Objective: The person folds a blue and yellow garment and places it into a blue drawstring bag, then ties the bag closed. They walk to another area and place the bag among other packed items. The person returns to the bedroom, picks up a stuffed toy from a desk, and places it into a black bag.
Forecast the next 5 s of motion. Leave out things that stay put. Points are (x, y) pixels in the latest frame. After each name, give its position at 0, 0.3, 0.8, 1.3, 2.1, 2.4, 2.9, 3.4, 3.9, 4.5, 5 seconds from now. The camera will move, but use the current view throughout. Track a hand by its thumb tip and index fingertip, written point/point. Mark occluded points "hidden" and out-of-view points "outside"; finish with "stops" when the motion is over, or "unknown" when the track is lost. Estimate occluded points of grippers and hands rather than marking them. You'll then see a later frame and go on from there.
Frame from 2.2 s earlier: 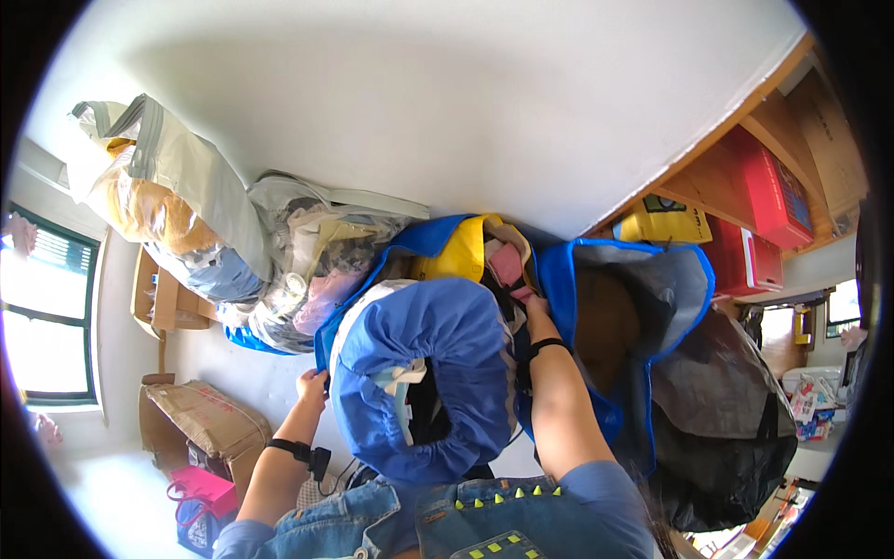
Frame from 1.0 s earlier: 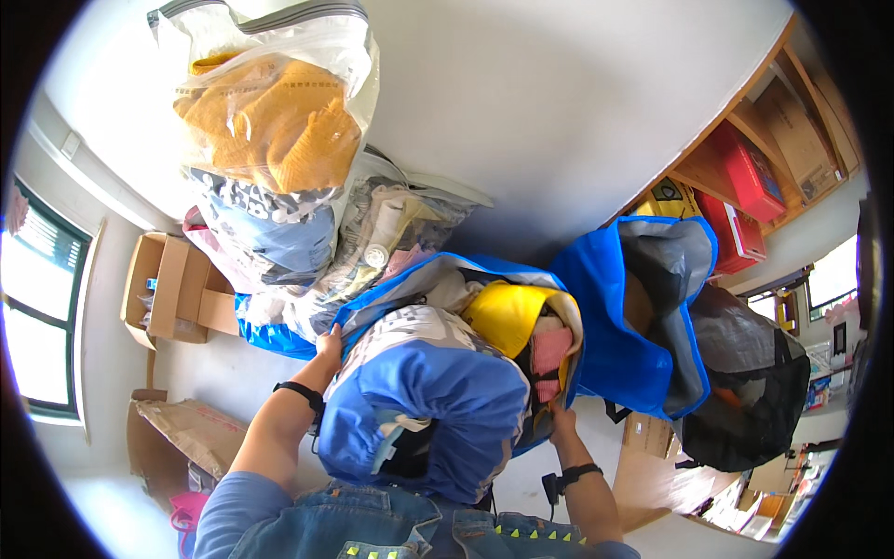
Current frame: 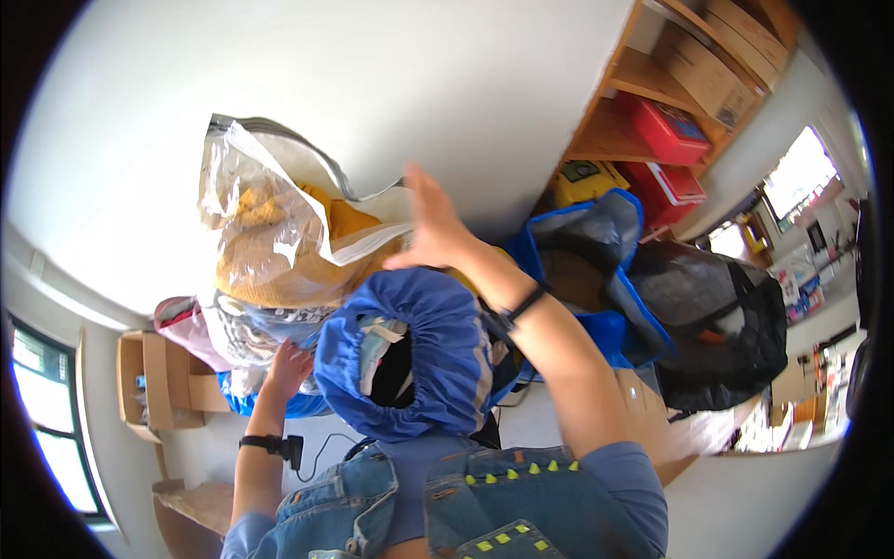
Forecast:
clear storage bag with mustard sweater: (291, 238) (301, 253) (248, 302) (185, 436) (246, 467) (260, 445) (247, 447) stops
white and clear plastic bag of clothes: (400, 237) (400, 237) (400, 237) (400, 237) (400, 237) (400, 237) (400, 237) (380, 296) (372, 296) (328, 331) (319, 396)
left hand: (285, 339)/(300, 343) (268, 346)/(300, 351) (264, 364)/(298, 345) (242, 438)/(270, 405) (266, 500)/(277, 488) (291, 494)/(300, 486) (272, 467)/(270, 471) (309, 480)/(310, 479) (311, 524)/(314, 519) (307, 481)/(313, 477) (293, 470)/(332, 453)
right hand: (395, 266)/(415, 177) (369, 254)/(371, 248) (302, 296)/(293, 285) (192, 487)/(172, 484) (260, 453)/(257, 448) (287, 417)/(282, 411) (281, 417)/(269, 410) (360, 223)/(349, 205) (362, 217)/(365, 217) (283, 308)/(276, 317) (239, 440)/(247, 448)

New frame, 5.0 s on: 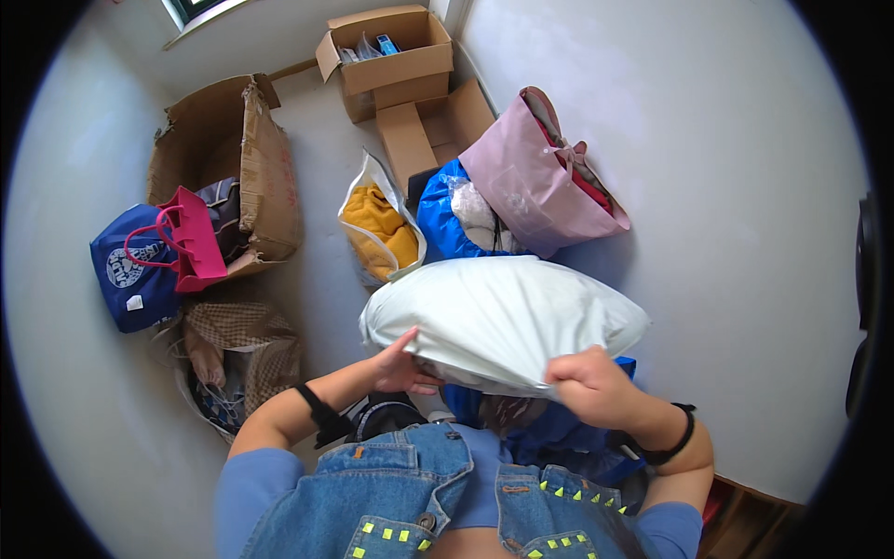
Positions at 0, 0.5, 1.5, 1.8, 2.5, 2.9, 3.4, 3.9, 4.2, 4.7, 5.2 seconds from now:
white and clear plastic bag of clothes: (500, 324) (411, 314) (486, 315) (492, 311) (411, 313) (395, 297) (408, 313) stops
blue patterned drawstring bag: (552, 430) (552, 430) (552, 430) (552, 430) (552, 430) (552, 430) (552, 430) (552, 430) (546, 423) (523, 406) (546, 405)
left hand: (416, 325)/(442, 353) (369, 314)/(387, 324) (407, 274)/(403, 246) (462, 313)/(476, 297) (316, 291)/(315, 293) (317, 264)/(317, 267) (323, 267)/(325, 257) (472, 336)/(478, 314) (492, 436)/(513, 393) (468, 407)/(471, 394) (467, 407)/(482, 387)
right hand: (560, 386)/(546, 390) (389, 327)/(388, 327) (502, 412)/(507, 383) (564, 491)/(573, 464) (567, 471)/(572, 455) (569, 459)/(573, 446) (569, 473)/(575, 459) (571, 495)/(587, 486) (529, 483)/(545, 466) (513, 464)/(506, 459) (523, 469)/(517, 469)

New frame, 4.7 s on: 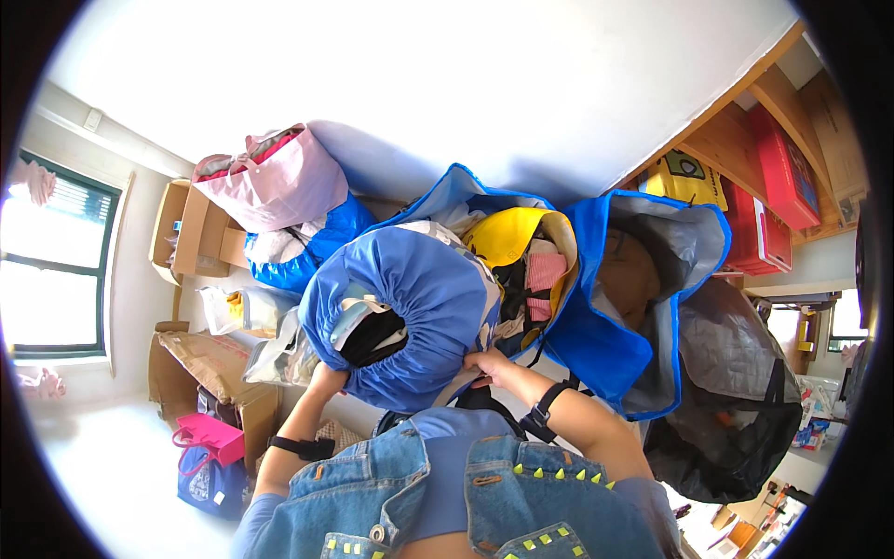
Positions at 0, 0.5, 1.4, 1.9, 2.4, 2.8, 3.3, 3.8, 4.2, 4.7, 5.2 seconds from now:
blue patterned drawstring bag: (400, 316) (400, 297) (417, 261) (421, 261) (411, 262) (416, 263) (412, 256) (423, 251) (427, 257) (450, 237) (447, 220)
large blue tote bag: (454, 200) (454, 200) (454, 200) (454, 200) (450, 316) (456, 315) (454, 308) (454, 302) (460, 300) (458, 290) (458, 281)
left hand: (348, 365)/(350, 352) (330, 368)/(331, 344) (355, 325)/(353, 330) (337, 287)/(343, 284) (353, 314)/(375, 317) (354, 306)/(379, 305) (353, 306)/(379, 304) (349, 288)/(349, 281) (359, 245)/(359, 240) (376, 208)/(383, 207) (398, 168)/(393, 166)
right hand: (462, 363)/(464, 362) (469, 361)/(472, 364) (447, 362)/(452, 307) (427, 348)/(418, 314) (417, 348)/(409, 302) (420, 356)/(421, 306) (418, 338)/(422, 333) (422, 339)/(423, 331) (430, 357)/(440, 354) (456, 319)/(464, 313) (467, 284)/(480, 278)

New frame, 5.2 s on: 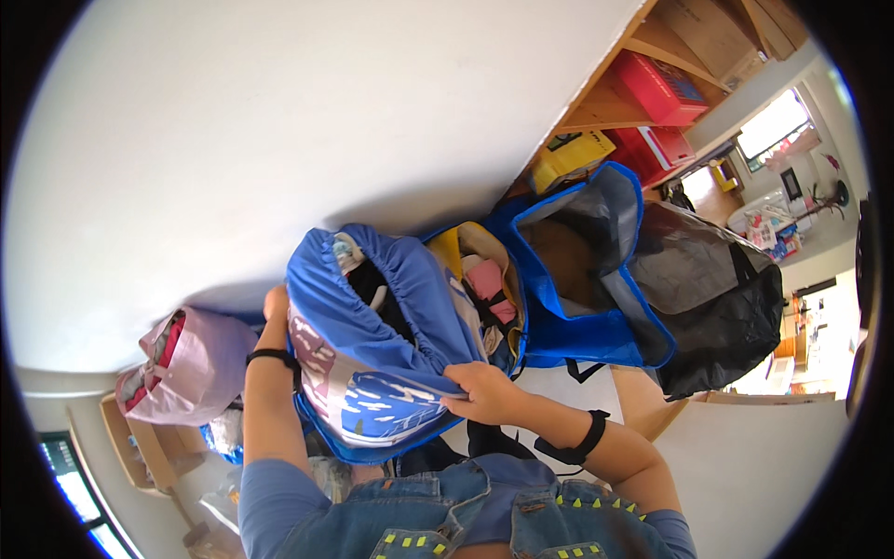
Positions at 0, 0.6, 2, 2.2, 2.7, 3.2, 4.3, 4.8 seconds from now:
large blue tote bag: (412, 363) (435, 394) (435, 394) (435, 394) hidden hidden hidden hidden
left hand: (292, 293)/(286, 293) (284, 412)/(285, 411) (620, 427)/(620, 416) (697, 432)/(697, 424) (740, 391)/(736, 385) (769, 350)/(767, 346) (793, 322)/(793, 320) (795, 334)/(793, 332)
right hand: (445, 400)/(452, 385) (589, 327)/(602, 293) (694, 515)/(693, 515) (721, 523)/(721, 520) (753, 460)/(752, 458) (786, 394)/(785, 393) (794, 384)/(794, 382) (803, 387)/(802, 386)

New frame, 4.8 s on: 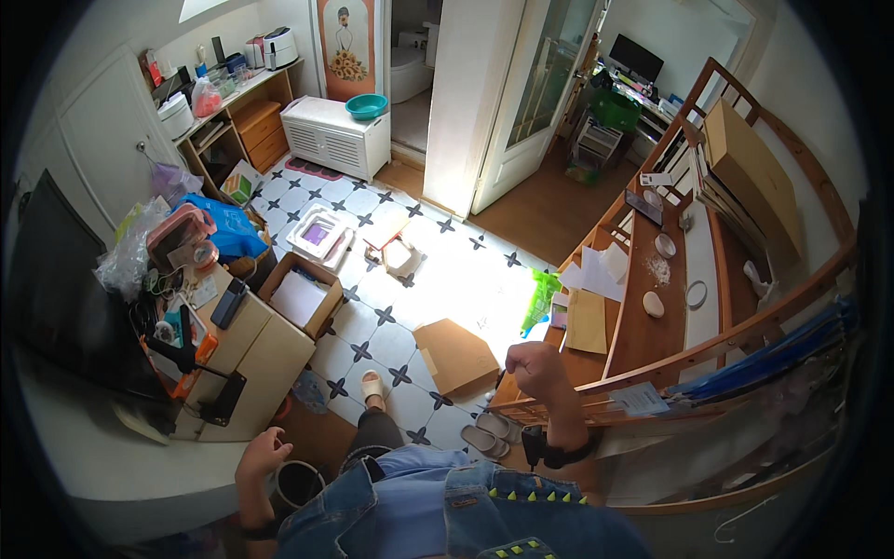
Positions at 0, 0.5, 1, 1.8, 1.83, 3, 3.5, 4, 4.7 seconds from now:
left hand: (291, 449)/(281, 436) (369, 212)/(370, 202) (476, 149)/(476, 145) (589, 102)/(589, 93) (592, 99)/(592, 90) (536, 9)/(525, 7) (524, 4)/(514, 4) (586, 15)/(584, 12) (679, 109)/(679, 107)
right hand: (518, 361)/(513, 366) (568, 245)/(562, 249) (601, 172)/(597, 173) (649, 134)/(646, 132) (652, 137)/(650, 135) (683, 137)/(683, 137) (674, 128)/(673, 128) (679, 132)/(677, 131) (702, 174)/(701, 174)

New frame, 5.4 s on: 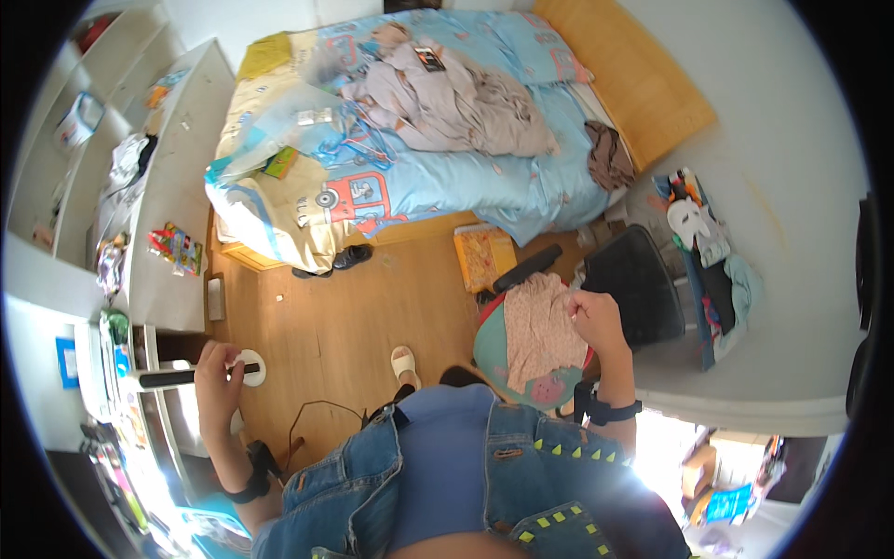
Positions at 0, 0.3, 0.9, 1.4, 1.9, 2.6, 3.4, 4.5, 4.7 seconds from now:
pale patterned pouch with blue band: hidden hidden (715, 249) (715, 249) (715, 249) (715, 249) (710, 267) (646, 115) (644, 110)
left hand: (240, 364)/(240, 358) (289, 251)/(286, 237) (398, 109)/(397, 106) (429, 60)/(430, 58) (454, 57)/(456, 55) (453, 58)/(454, 57) (567, 62)/(568, 61) (634, 102)/(647, 98) (618, 96)/(631, 92)
right hand: (583, 311)/(578, 313) (626, 327)/(618, 327) (644, 289)/(637, 286) (653, 232)/(645, 227) (650, 229)/(642, 225) (686, 199)/(687, 192) (691, 281)/(707, 291) (643, 143)/(642, 140) (641, 148)/(644, 147)

